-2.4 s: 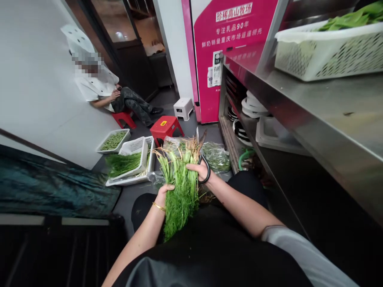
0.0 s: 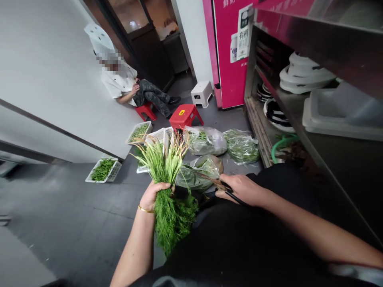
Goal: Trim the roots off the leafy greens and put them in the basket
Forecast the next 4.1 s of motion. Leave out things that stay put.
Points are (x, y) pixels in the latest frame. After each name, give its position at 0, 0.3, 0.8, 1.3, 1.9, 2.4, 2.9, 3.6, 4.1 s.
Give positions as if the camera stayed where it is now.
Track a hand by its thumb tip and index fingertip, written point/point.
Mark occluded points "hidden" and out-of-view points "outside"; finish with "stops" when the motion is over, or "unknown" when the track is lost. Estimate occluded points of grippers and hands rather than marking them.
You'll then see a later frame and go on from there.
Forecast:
bunch of leafy greens: (167, 188) (174, 186) (172, 188) (172, 189) (174, 192) (167, 184) (171, 184) (155, 185) (159, 185)
black-handled scissors: (218, 183) (219, 181) (221, 185) (222, 184) (224, 189) (218, 189) (215, 182) (212, 197) (207, 184)
left hand: (171, 186)/(172, 186) (180, 187)/(178, 186) (179, 188)/(178, 186) (180, 190)/(176, 192) (182, 193)/(178, 196) (177, 184)/(173, 178) (181, 188)/(177, 183) (156, 187)/(160, 175) (162, 191)/(168, 177)
right hand: (217, 192)/(224, 189) (217, 188)/(225, 185) (219, 193)/(227, 190) (220, 191)/(228, 189) (221, 196)/(228, 196) (214, 197)/(221, 205) (208, 186)/(217, 198) (207, 203)/(217, 204) (201, 190)/(212, 195)

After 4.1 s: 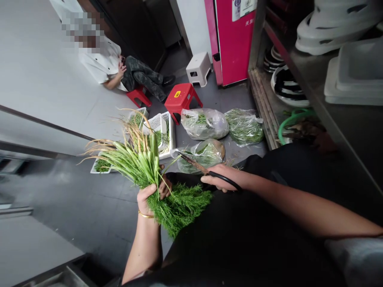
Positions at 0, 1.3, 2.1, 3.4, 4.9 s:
bunch of leafy greens: (153, 179) (156, 193) (163, 191) stops
black-handled scissors: (208, 171) (217, 176) (208, 175) (212, 181) (210, 172)
left hand: (157, 185)/(163, 168) (165, 192)/(163, 194) (174, 196)/(172, 198) (172, 188)/(172, 189) (173, 190)/(169, 186)
right hand: (201, 179)/(213, 183) (212, 186)/(218, 184) (203, 182)/(214, 174) (208, 187)/(218, 181) (207, 178)/(219, 171)

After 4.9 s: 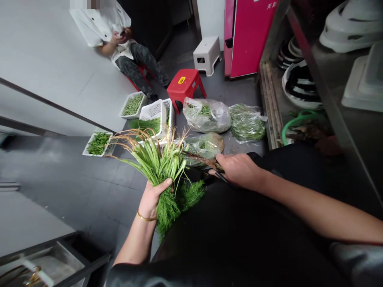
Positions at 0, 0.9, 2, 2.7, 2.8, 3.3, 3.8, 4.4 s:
bunch of leafy greens: (163, 179) (165, 178) (168, 177) (168, 177) (168, 176) (171, 176) (173, 178) (175, 178)
black-handled scissors: (212, 164) (216, 165) (209, 172) (208, 171) (208, 172) (218, 159) (218, 167) (220, 169)
left hand: (173, 179)/(169, 175) (175, 182)/(170, 177) (172, 175)/(172, 173) (174, 175)/(174, 173) (174, 174)/(173, 174) (177, 175)/(177, 175) (178, 179)/(177, 180) (179, 181)/(180, 178)
right hand: (209, 170)/(221, 164) (211, 170)/(222, 165) (205, 178)/(217, 173) (208, 176)/(217, 173) (207, 176)/(217, 174) (210, 167)/(217, 174) (219, 174)/(226, 168) (220, 176)/(227, 171)

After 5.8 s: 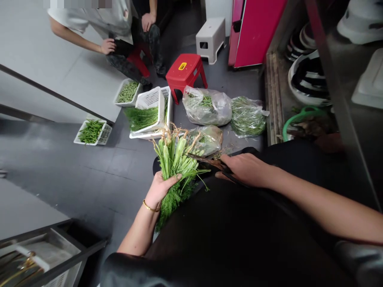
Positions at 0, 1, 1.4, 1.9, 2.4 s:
black-handled scissors: (218, 165) (224, 162) (213, 167) (213, 167) (230, 157)
right hand: (217, 172)/(225, 166) (220, 175)/(227, 172) (215, 173)/(223, 168) (212, 175)/(223, 167) (221, 165)/(228, 165)

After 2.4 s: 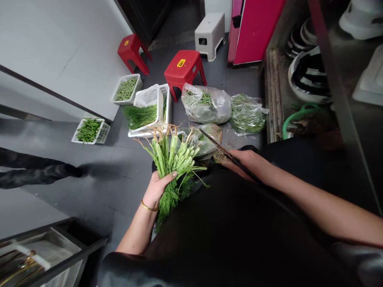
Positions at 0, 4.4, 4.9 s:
black-handled scissors: (229, 155) (226, 164) (214, 174)
right hand: (220, 163)/(227, 163) (224, 176)/(230, 170) (215, 183)/(222, 176)

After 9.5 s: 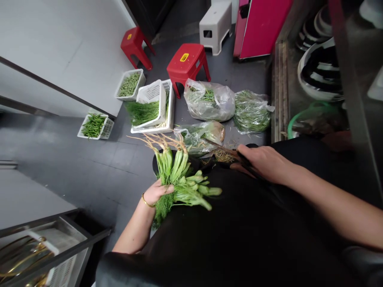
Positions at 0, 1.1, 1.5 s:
black-handled scissors: (236, 156) (243, 156) (229, 159)
right hand: (231, 166)/(239, 159) (241, 165)/(249, 159) (228, 166)/(240, 162)

